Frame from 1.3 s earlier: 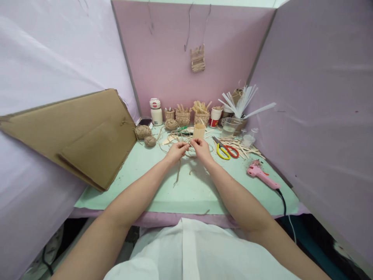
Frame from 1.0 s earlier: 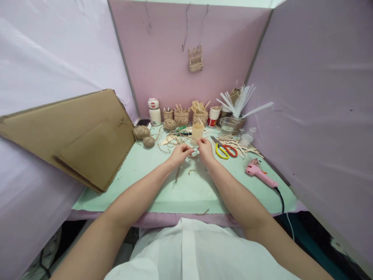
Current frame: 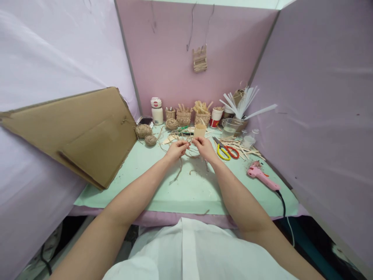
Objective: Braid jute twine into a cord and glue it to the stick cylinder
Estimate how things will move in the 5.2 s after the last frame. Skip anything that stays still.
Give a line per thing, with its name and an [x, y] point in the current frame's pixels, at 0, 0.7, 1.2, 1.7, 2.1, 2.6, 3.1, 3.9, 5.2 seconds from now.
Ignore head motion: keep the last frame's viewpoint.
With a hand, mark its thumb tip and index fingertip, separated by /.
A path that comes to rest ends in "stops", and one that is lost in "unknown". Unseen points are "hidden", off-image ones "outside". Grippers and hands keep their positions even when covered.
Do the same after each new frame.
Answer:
jute twine strands: [191, 142] [192, 141] [188, 135] [190, 130] [191, 138] [188, 141] [191, 142] [190, 144] [188, 142]
left hand: [192, 144]/[190, 145] [190, 141]/[188, 144] [172, 129]/[171, 132] [168, 128]/[168, 130] [188, 139]/[187, 141] [189, 142]/[188, 143] [191, 145]/[191, 144] [190, 144]/[189, 150] [187, 143]/[188, 146]

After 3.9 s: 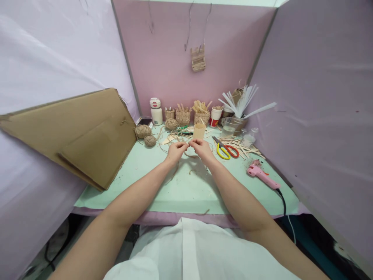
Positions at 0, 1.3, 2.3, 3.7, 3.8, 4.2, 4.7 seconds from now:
right hand: [190, 141]/[189, 144] [191, 143]/[187, 142] [190, 145]/[189, 145] [194, 137]/[195, 138] [194, 138]/[194, 138] [194, 139]/[194, 140] [189, 144]/[188, 145]

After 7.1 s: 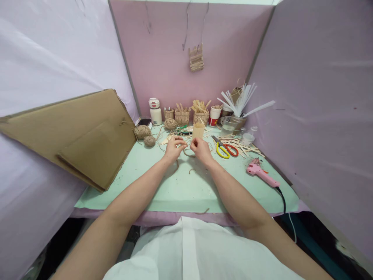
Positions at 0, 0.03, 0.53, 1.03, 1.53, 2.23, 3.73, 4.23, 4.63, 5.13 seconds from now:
right hand: [192, 143]/[192, 145] [193, 142]/[193, 144] [245, 118]/[231, 131] unknown

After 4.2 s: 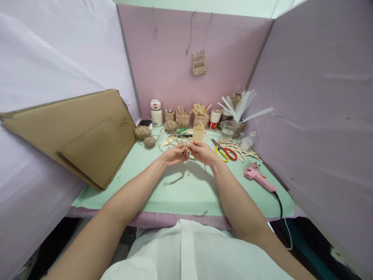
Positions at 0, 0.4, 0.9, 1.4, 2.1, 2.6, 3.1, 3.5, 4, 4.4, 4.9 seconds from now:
right hand: [189, 144]/[190, 147] [190, 141]/[191, 143] [188, 143]/[190, 145] [191, 142]/[190, 144] [191, 143]/[190, 146] [189, 143]/[189, 146] [190, 143]/[190, 143] [189, 144]/[187, 145] [189, 146]/[188, 146] [195, 143]/[194, 144] [198, 139]/[198, 140]

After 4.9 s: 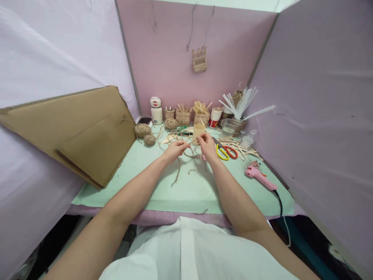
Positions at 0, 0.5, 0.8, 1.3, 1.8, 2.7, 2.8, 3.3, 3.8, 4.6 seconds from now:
right hand: [198, 136]/[198, 138] [191, 140]/[191, 144] [197, 139]/[198, 143] [191, 142]/[188, 138] [193, 139]/[194, 143] [191, 142]/[191, 145] stops

